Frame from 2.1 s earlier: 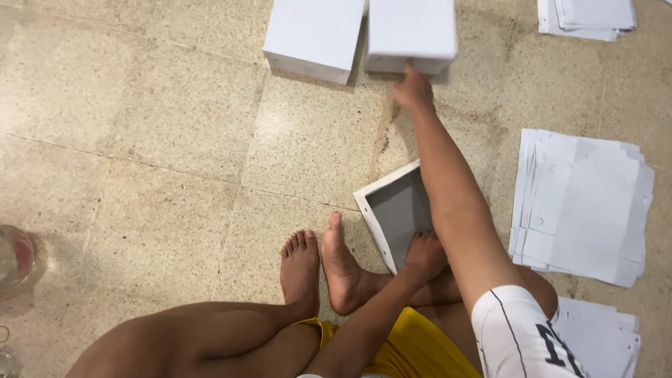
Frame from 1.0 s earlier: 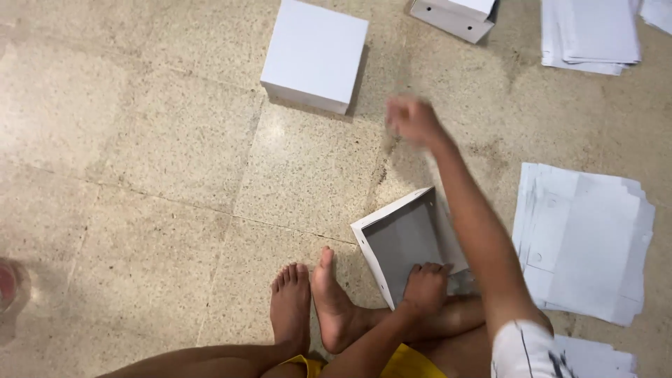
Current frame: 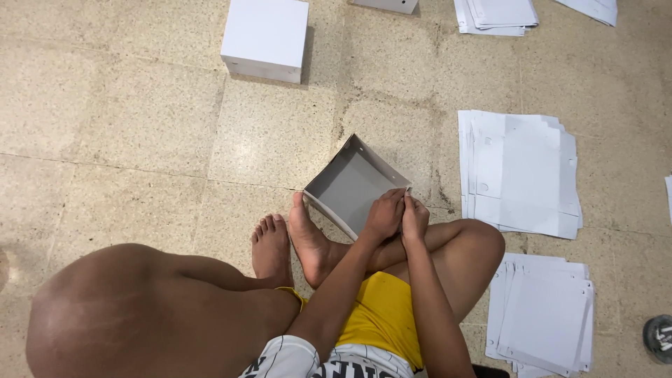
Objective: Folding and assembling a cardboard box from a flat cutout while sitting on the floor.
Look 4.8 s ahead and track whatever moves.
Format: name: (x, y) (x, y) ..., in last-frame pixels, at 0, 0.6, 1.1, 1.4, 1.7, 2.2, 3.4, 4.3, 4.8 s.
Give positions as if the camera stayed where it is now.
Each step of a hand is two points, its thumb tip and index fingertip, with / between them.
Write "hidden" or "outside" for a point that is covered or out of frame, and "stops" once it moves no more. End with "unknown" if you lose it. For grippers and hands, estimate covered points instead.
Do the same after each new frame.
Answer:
left hand: (403, 197)/(407, 188) (404, 198)/(407, 187) (399, 196)/(405, 185) (398, 195)/(405, 185) (398, 194)/(406, 184) (397, 187)/(403, 186) (400, 188)/(405, 187) (395, 185)/(401, 189) (402, 186)/(404, 188)

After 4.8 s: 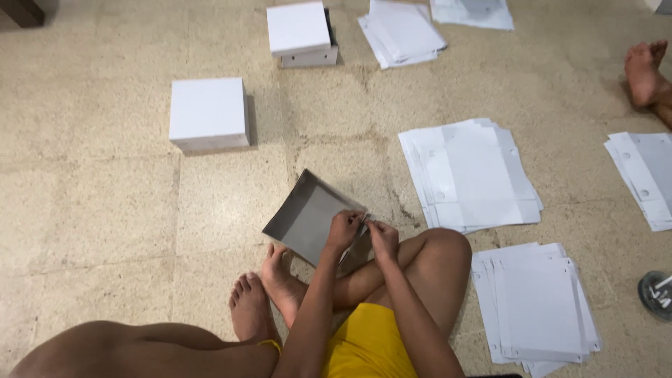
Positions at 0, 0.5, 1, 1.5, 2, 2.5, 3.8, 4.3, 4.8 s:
right hand: (368, 222)/(367, 232) (368, 223)/(366, 233) (364, 224)/(364, 233) (356, 216)/(362, 218) (365, 220)/(368, 220) (363, 221)/(366, 221) (365, 214)/(364, 216) (366, 215)/(366, 218) (362, 211)/(360, 212)

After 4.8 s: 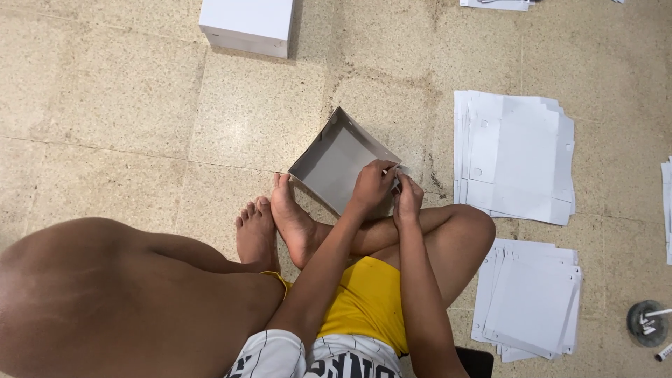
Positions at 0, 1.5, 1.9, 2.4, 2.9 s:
open cardboard box with grey interior: (342, 165) (333, 163) (353, 145) (357, 126) (356, 127)
left hand: (394, 168)/(396, 165) (383, 173)/(385, 169) (390, 175)/(383, 175) (310, 170)/(318, 161) (319, 163)/(324, 159)
right hand: (397, 170)/(394, 170) (389, 185)/(388, 170) (392, 177)/(393, 173) (378, 175)/(378, 172) (373, 172)/(374, 170)

